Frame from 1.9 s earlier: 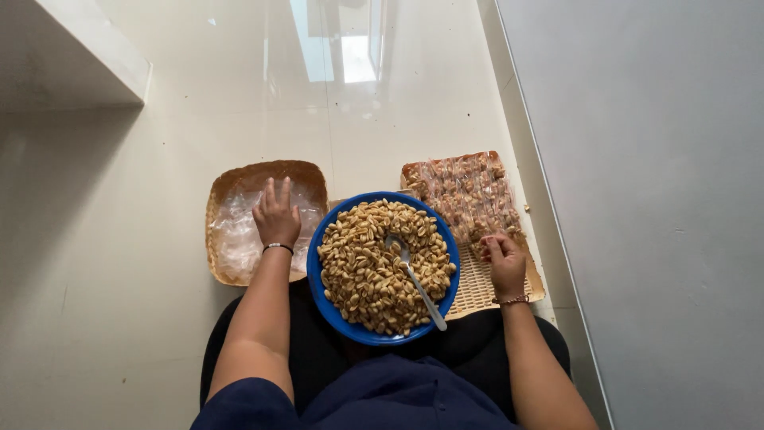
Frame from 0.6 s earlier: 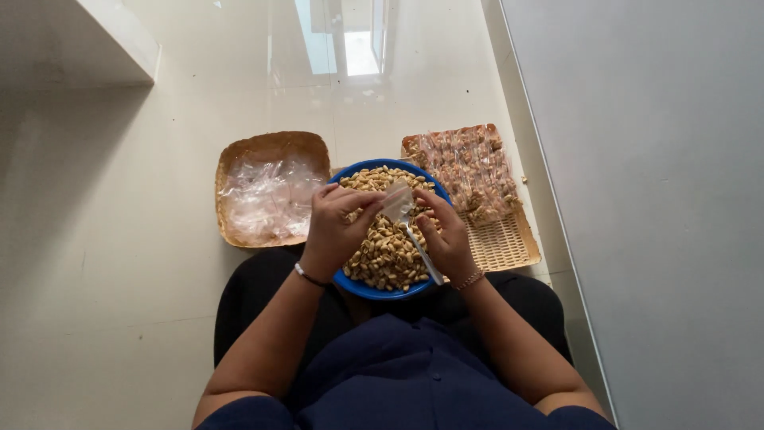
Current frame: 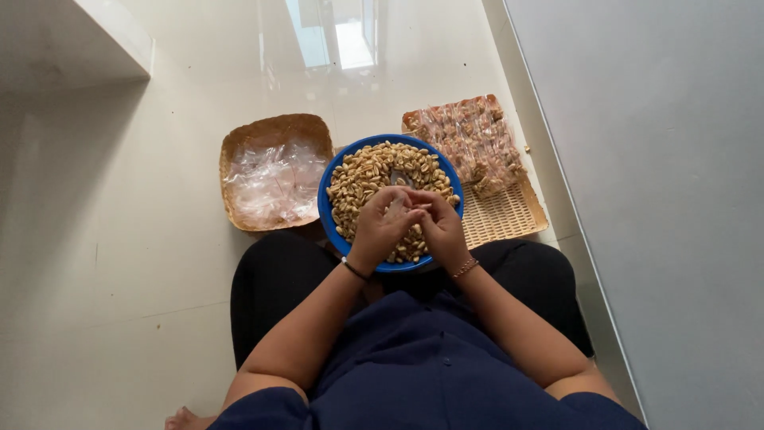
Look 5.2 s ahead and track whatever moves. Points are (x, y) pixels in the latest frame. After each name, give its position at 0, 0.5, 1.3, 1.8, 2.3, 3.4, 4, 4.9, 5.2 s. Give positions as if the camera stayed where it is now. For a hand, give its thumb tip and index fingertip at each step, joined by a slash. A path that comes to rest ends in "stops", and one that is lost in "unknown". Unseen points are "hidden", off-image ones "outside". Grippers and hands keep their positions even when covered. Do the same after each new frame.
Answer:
metal spoon: (399, 182) (399, 182) (399, 182) (399, 182) (414, 204) (446, 191) (452, 168) (428, 165) (424, 165)
small clear plastic bag: (402, 205) (391, 220) (392, 218) (394, 219) (367, 203) (371, 203) (389, 193) stops
left hand: (422, 209)/(409, 205) (407, 220)/(398, 215) (406, 225)/(401, 216) (414, 229)/(402, 218) (394, 201)/(377, 203) (394, 196)/(381, 197) (392, 193)/(393, 187) (400, 193)/(395, 187) (403, 195)/(395, 188)
right hand: (416, 205)/(409, 193) (399, 225)/(396, 215) (398, 229)/(392, 212) (393, 234)/(394, 227) (436, 241)/(450, 211) (496, 179)/(478, 186) (502, 148)/(485, 161) (456, 158)/(450, 165) (451, 165)/(449, 167)

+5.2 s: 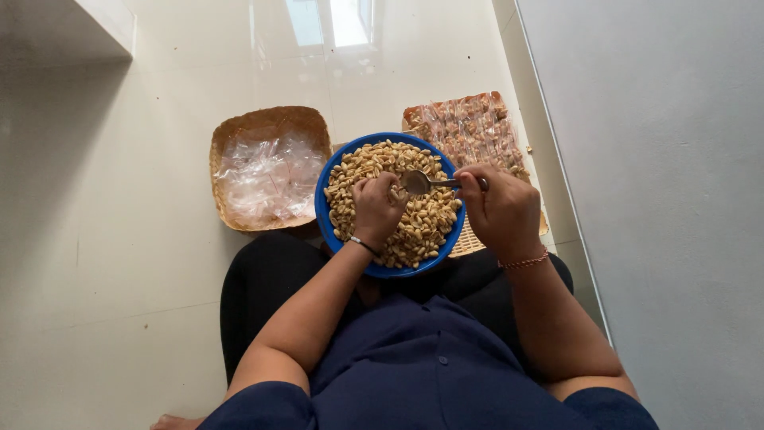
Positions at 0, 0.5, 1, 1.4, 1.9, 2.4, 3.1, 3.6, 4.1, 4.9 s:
metal spoon: (439, 183) (433, 194) (468, 183) (456, 194) (470, 181) (445, 183) (423, 206) (407, 213) (422, 210) (418, 210)
small clear plastic bag: (393, 191) (395, 196) (388, 194) (388, 199) (399, 195) (397, 195) (397, 199) (396, 200) (393, 201) (406, 207)
left hand: (404, 195)/(397, 188) (405, 195)/(399, 187) (407, 192)/(395, 189) (412, 198)/(395, 185) (405, 198)/(399, 191) (404, 198)/(398, 190) (408, 198)/(402, 183) (404, 200)/(399, 186) (408, 204)/(395, 163) (412, 213)/(408, 166)
right hand: (462, 175)/(459, 176) (454, 193)/(452, 191) (496, 167)/(487, 174) (492, 178)/(476, 185) (521, 156)/(501, 167) (474, 173)/(466, 178) (461, 197)/(451, 193) (445, 198)/(440, 196) (450, 229)/(447, 219) (410, 199)/(425, 199)

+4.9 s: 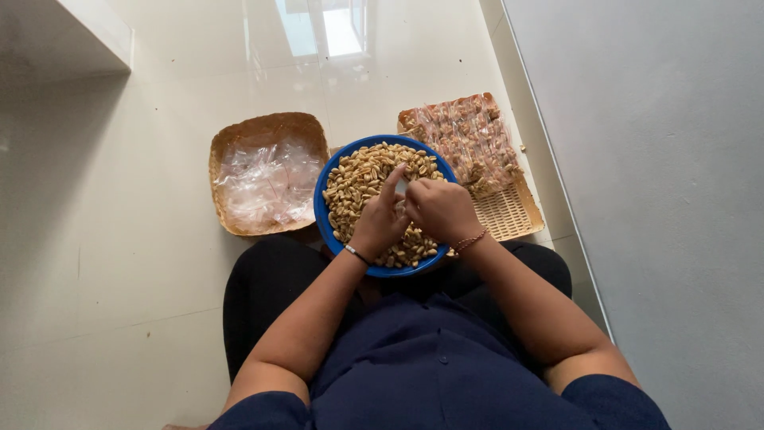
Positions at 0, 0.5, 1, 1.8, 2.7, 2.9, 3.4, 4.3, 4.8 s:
metal spoon: (402, 188) (402, 188) (402, 188) (402, 188) (437, 191) (436, 191) (433, 190) (427, 178) (440, 183)
small clear plastic bag: (401, 205) (407, 205) (402, 205) (390, 203) (367, 201) (367, 201) (370, 199) (388, 203) (389, 203)
left hand: (408, 212)/(402, 166) (416, 205)/(414, 199) (404, 202)/(399, 198) (413, 201)/(401, 202) (394, 196)/(379, 199) (392, 194)/(377, 198) (391, 193)/(376, 197) (389, 198)/(387, 196) (392, 205)/(386, 196)
right hand: (406, 198)/(420, 197) (413, 196)/(412, 195) (405, 209)/(405, 207) (434, 194)/(432, 185) (474, 182)/(465, 176) (469, 185)/(456, 185) (466, 186)/(452, 187) (475, 165)/(461, 172) (487, 171)/(471, 175)

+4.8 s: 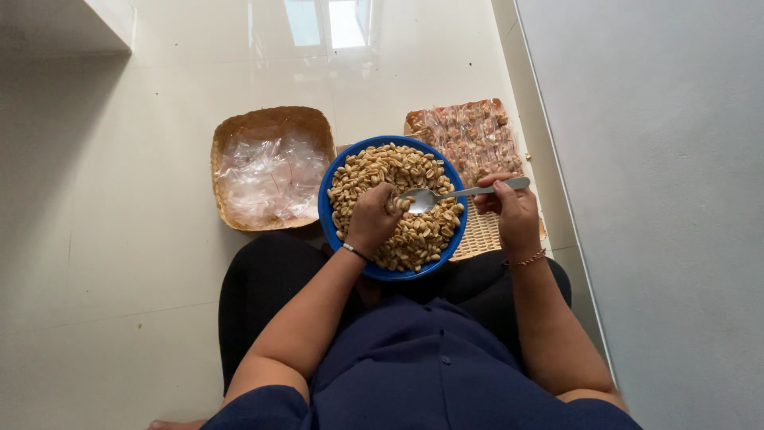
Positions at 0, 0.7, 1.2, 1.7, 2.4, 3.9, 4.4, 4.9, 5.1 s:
metal spoon: (461, 192) (422, 229) stops
small clear plastic bag: (396, 205) (386, 205) (415, 205) (420, 203) (416, 211) (394, 213) (388, 210) (395, 218) (409, 220)
left hand: (399, 207)/(394, 198) (393, 186)/(405, 174) (426, 200)/(425, 169) (425, 210)/(424, 203) (412, 213)/(413, 208) (399, 213)/(400, 206) (408, 213)/(400, 206) (419, 215)/(405, 199) (425, 221)/(407, 188)
right hand: (500, 180)/(482, 182) (434, 265)/(419, 246) (415, 216)/(414, 205) (425, 209)/(426, 197) (417, 218)/(418, 205) (425, 211)/(427, 201) outside/(574, 429) (447, 220)/(445, 197) (413, 228)/(418, 197)

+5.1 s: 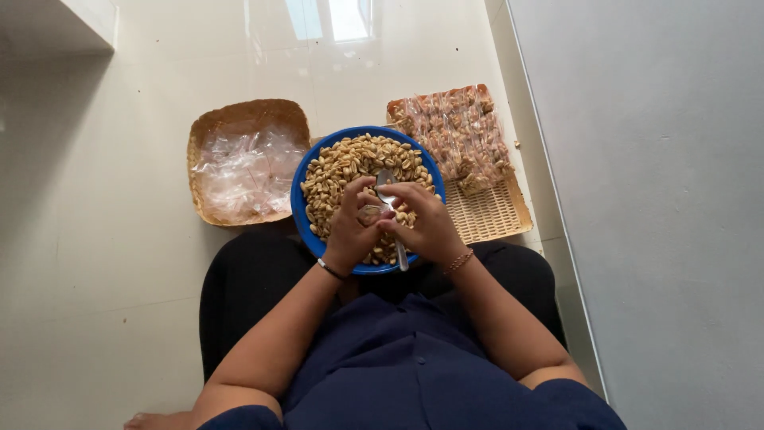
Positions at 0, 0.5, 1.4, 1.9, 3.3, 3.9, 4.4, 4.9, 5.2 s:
small clear plastic bag: (374, 214) (476, 179) hidden hidden hidden hidden hidden hidden hidden
blue bowl of peanuts: (369, 201) (369, 201) (369, 201) (366, 199) (382, 316) (369, 344) (387, 292) (357, 195) (342, 179)
woven tray of peanut packets: (458, 165) (458, 165) (453, 166) (454, 166) (347, 246) (347, 246) (347, 246) (384, 93) (395, 89)
left hand: (394, 215)/(374, 181) (313, 174)/(279, 147) (270, 222)/(315, 223) (295, 212)/(330, 213) (310, 298)/(315, 273) (311, 331)/(307, 301) (316, 274)/(317, 249) (247, 203)/(269, 201) (282, 190)/(289, 188)
right hand: (376, 222)/(380, 189) (476, 167)/(478, 168) (516, 179)/(523, 180) (504, 206)/(518, 199) (365, 232)/(357, 217) (363, 283)/(361, 268) (361, 215)/(359, 209) (422, 106)/(415, 103) (437, 175)/(433, 159)

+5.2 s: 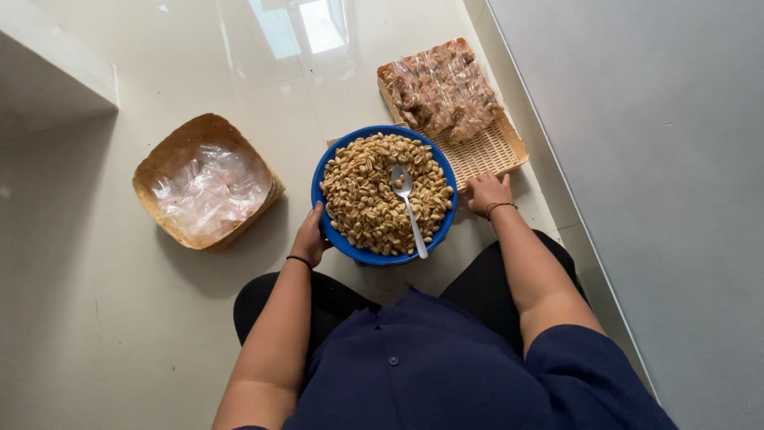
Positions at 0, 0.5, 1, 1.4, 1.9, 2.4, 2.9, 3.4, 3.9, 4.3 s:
small clear plastic bag: hidden hidden hidden hidden hidden (299, 222) (399, 233) (415, 255) (420, 248) (419, 254)
blue bowl of peanuts: (384, 195) (402, 233) stops
woven basket of empty plastic bags: (208, 182) (208, 182) (252, 193) (296, 218) stops
woven tray of peanut packets: (452, 116) (481, 177) (496, 203) stops
left hand: (322, 198)/(328, 197) (311, 189)/(310, 184) (323, 215)/(325, 209) (347, 271)/(345, 266) (334, 275)/(330, 263) (305, 220)/(305, 218) (374, 242)/(378, 241) (421, 248)/(417, 246) (422, 248)/(412, 253) (421, 253)/(415, 255)
right hand: (470, 202)/(467, 185) (481, 253)/(478, 251) (482, 267)/(481, 263) (485, 260)/(483, 256) (486, 260)/(483, 253) (498, 239)/(495, 231) (424, 240)/(416, 227) (422, 255)/(431, 254) (424, 253)/(427, 242) (421, 259)/(423, 255)

